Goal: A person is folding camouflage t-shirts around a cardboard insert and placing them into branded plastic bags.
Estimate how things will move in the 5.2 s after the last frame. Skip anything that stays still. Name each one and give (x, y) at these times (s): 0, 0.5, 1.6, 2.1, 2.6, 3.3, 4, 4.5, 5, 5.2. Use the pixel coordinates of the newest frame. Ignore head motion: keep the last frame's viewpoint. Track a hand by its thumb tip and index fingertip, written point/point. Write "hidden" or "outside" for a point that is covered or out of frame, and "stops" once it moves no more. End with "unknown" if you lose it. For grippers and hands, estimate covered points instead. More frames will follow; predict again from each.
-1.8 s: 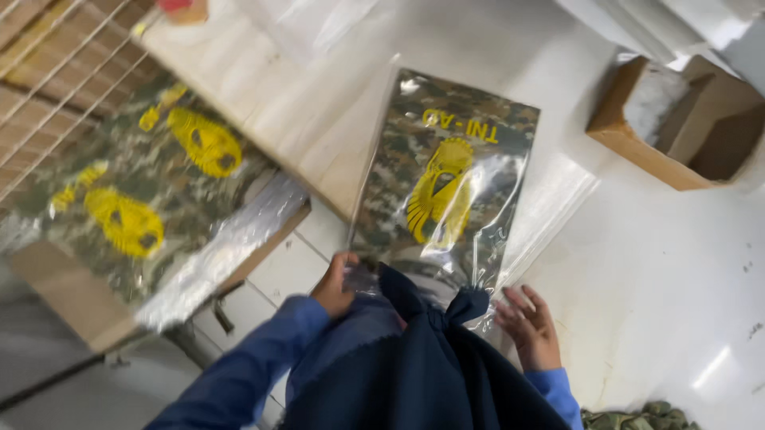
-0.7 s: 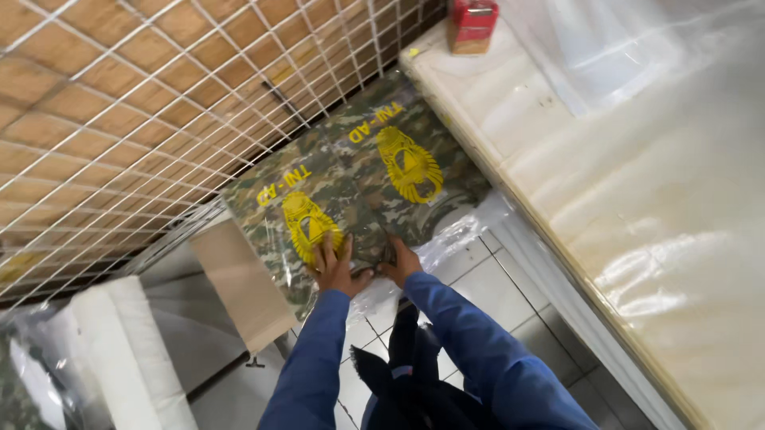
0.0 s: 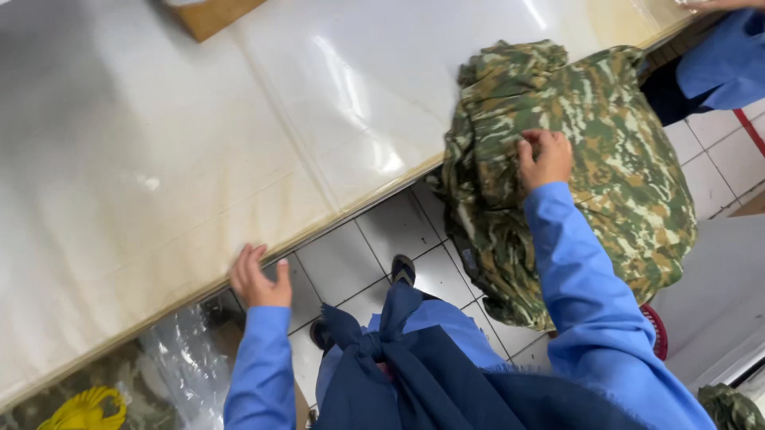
camouflage t-shirt: (592, 179) (613, 165) (613, 188) (433, 148) (232, 104) (276, 192) (246, 169) (220, 151) (276, 178) (258, 185)
left hand: (288, 272)/(263, 254) (489, 174)/(463, 142) (511, 198)/(509, 185) unknown
right hand: (518, 144)/(523, 139) (499, 138)/(504, 147) (567, 168)/(552, 157) unknown

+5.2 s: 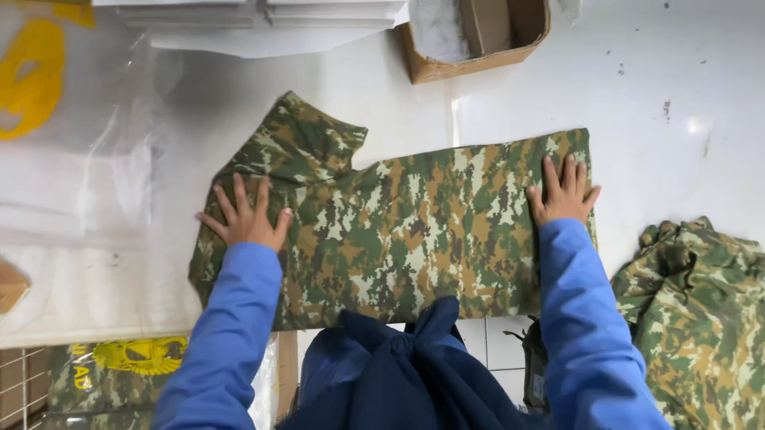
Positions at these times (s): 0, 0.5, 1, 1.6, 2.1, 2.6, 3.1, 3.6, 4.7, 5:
camouflage t-shirt: (400, 239) (411, 210) (367, 217) (367, 217) (367, 217) (367, 217) (367, 217) (367, 217) (405, 227) (428, 237)
white cardboard insert: hidden outside outside outside (330, 42) (372, 116) (298, 242) (291, 247) (245, 285) (299, 281)
left hand: (287, 218)/(266, 185) (258, 135)/(211, 115) (164, 51)/(150, 22) outside unknown
right hand: (531, 194)/(546, 164) (548, 126)/(587, 98) outside outside unknown

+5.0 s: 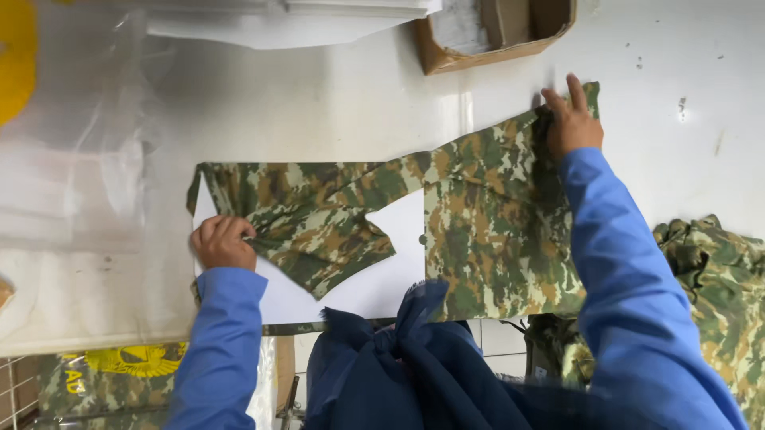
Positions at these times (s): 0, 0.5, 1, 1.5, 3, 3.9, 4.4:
camouflage t-shirt: (442, 233) (445, 231) (441, 217) (440, 231) (447, 209) (446, 215) (421, 193)
left hand: (239, 256)/(253, 246) (230, 227)/(246, 236) (234, 185)/(245, 176) (291, 337)/(235, 338) (384, 249)/(379, 233) (272, 181)/(264, 186) (255, 200)/(239, 189)
right hand: (567, 133)/(544, 92) (557, 221)/(558, 200) (328, 232)/(316, 217) (361, 248)/(337, 257) (578, 292)/(584, 309) (371, 197)/(360, 186) (233, 192)/(243, 183)

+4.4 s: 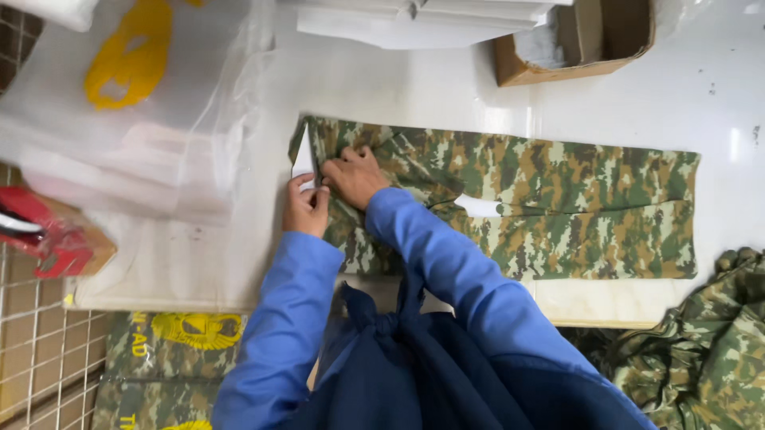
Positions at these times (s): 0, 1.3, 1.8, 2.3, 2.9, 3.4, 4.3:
camouflage t-shirt: (496, 197) (482, 189) (454, 196) (468, 196) (512, 200) (421, 209) (430, 207)
white cardboard insert: (304, 155) (300, 161) (303, 150) (283, 160) (325, 163) (399, 118) (395, 118)
left hand: (328, 195)/(313, 183) (344, 201)/(332, 186) (342, 199)/(324, 185) (305, 201)/(287, 179) (506, 250)/(516, 215) (373, 243)/(385, 222) (363, 154)/(339, 145)
right hand: (314, 183)/(324, 177) (332, 183)/(325, 179) (332, 187)/(322, 190) (505, 163)/(500, 144) (753, 204)/(718, 163) (456, 124)/(455, 117) (448, 121)/(463, 101)

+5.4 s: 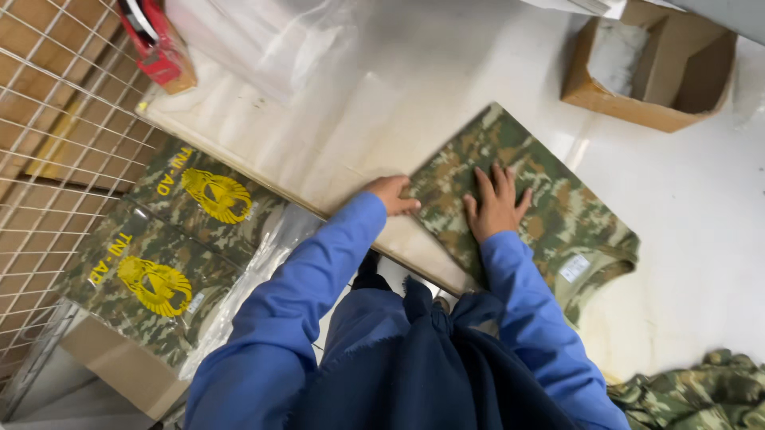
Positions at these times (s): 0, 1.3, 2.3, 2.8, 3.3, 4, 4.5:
camouflage t-shirt: (526, 215) (554, 235) (554, 235) (554, 235) (554, 235) (545, 232) (492, 245)
clear plastic bag with yellow logo: hidden outside (370, 105) (373, 119) (369, 103) (411, 86) (427, 88)
left hand: (426, 212)/(414, 197) (255, 48)/(254, 41) (420, 132)/(409, 121) (391, 156)/(394, 165) (350, 126)/(354, 132) (431, 158)/(448, 140) (444, 172)/(463, 151)
right hand: (471, 202)/(479, 176) (540, 241)/(556, 210) (421, 176)/(421, 179) (408, 175)/(415, 178) (432, 192)/(435, 196) (551, 156)/(562, 158) (490, 176)/(493, 184)

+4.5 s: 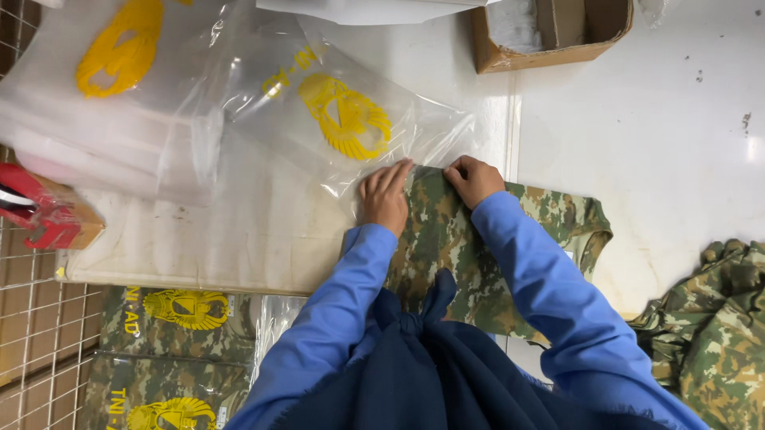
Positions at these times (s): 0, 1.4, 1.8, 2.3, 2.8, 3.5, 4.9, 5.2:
camouflage t-shirt: (478, 245) (486, 186) (480, 181) (390, 210) (390, 210) (375, 200) (387, 313) (223, 406)
clear plastic bag with yellow logo: (347, 119) (329, 106) (321, 111) (399, 96) (380, 80) (381, 198) (400, 270) (245, 363)
left hand: (401, 194)/(411, 167) (365, 214)/(357, 220) (380, 222)/(373, 230) (334, 158)/(329, 163) (309, 132)/(305, 139) (327, 325)/(320, 338) (393, 350)/(353, 349) (284, 415)/(265, 425)
right hand: (447, 176)/(453, 180) (390, 188)/(418, 143) (440, 102)/(443, 93) (481, 177)/(486, 175) (457, 157)/(466, 157) (470, 308)/(476, 313) (507, 296)/(493, 251) (332, 334)/(309, 316)

